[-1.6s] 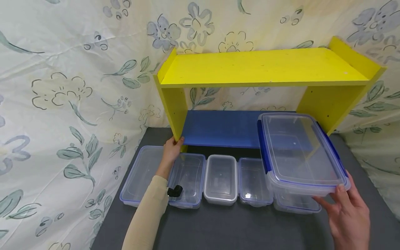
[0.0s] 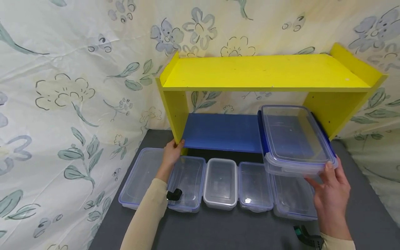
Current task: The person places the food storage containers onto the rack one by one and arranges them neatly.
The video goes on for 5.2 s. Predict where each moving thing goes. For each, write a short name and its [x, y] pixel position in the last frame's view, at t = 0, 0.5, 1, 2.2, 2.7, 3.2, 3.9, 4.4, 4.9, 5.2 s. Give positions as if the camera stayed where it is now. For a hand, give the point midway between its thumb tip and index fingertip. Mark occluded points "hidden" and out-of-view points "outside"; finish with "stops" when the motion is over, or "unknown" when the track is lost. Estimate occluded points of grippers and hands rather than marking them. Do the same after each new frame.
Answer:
large clear container with dark blue clips: [296, 139] [294, 134] [292, 130] [288, 123] stops
right hand: [333, 159] [330, 152] [328, 147] [323, 139] [323, 140] [324, 142] [322, 156] [317, 168] [316, 179] [316, 183]

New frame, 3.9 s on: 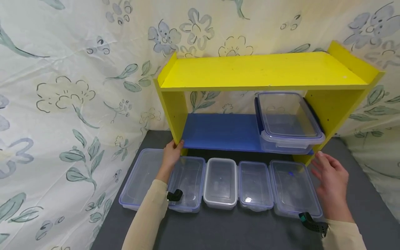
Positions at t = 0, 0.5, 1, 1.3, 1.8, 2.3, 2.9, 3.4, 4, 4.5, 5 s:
right hand: [321, 153] [316, 166] [315, 176] [316, 181] [316, 190] [317, 199] [321, 202] [323, 203] [324, 204] [329, 206] [328, 205]

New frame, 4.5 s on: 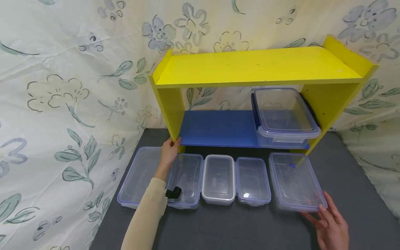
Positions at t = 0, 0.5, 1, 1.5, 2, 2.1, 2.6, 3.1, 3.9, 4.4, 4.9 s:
medium clear container with blue vent: [296, 181] [294, 180] [291, 179] [283, 180] [273, 180] [269, 180] [258, 175] [250, 169] [242, 156] [240, 148] [239, 140]
right hand: [325, 199] [324, 199] [321, 199] [313, 199] [302, 197] [300, 196] [288, 190] [279, 182] [268, 170] [263, 160] [261, 151]

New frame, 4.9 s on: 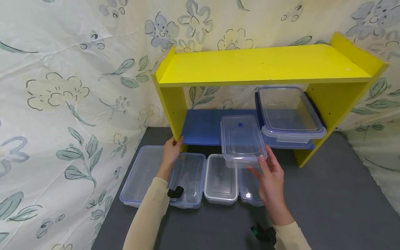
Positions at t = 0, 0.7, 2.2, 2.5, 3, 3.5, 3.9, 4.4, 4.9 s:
medium clear container with blue vent: [242, 140] [241, 133] [240, 125] [239, 124] [233, 123] [236, 123] [238, 122] [239, 121] [239, 118]
right hand: [265, 151] [262, 144] [259, 135] [249, 140] [226, 139] [231, 137] [235, 135] [239, 134] [240, 130]

